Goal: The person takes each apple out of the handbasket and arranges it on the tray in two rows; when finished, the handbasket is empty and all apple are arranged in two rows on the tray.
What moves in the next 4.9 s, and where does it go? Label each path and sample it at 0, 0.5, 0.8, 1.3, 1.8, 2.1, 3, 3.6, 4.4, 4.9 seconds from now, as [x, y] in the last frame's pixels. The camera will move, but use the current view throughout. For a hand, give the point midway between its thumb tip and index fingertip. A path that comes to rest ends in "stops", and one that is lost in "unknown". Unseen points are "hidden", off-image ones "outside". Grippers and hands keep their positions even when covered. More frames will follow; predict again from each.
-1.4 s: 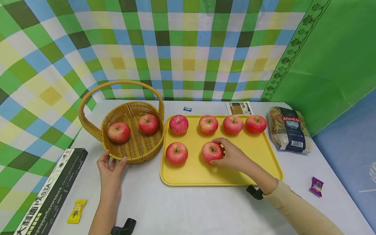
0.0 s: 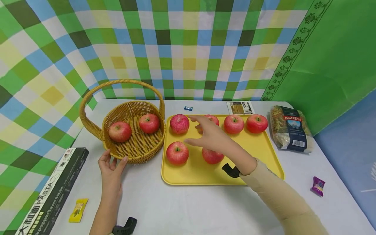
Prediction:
red apple: [149, 123] [149, 123] [149, 123] [146, 123] [146, 124] [145, 123] [144, 124] [139, 118] [231, 132] [242, 150]
right hand: [188, 129] [152, 121] [145, 117] [143, 120] [144, 118] [144, 120] [143, 125] [142, 117] [233, 131] [245, 148]

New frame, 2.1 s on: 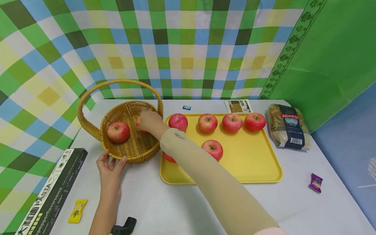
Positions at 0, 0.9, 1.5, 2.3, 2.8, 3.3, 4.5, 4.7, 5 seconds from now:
red apple: [143, 123] [142, 124] [137, 118] [228, 131] [240, 148] stops
right hand: [142, 120] [141, 125] [140, 117] [231, 130] [243, 146] [243, 147] [204, 119] [188, 118] [166, 120]

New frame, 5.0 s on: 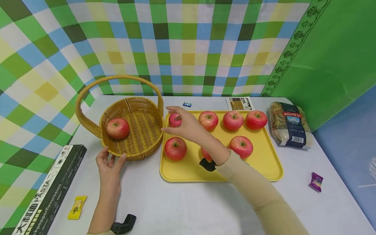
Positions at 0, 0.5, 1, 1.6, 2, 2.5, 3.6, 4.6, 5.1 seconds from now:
red apple: [117, 129] [117, 129] [117, 129] [118, 130] [117, 129] [116, 127] [117, 127] [157, 117] [237, 120]
right hand: [167, 118] [138, 125] [123, 129] [123, 129] [121, 128] [120, 125] [120, 126] [161, 116] [243, 120]

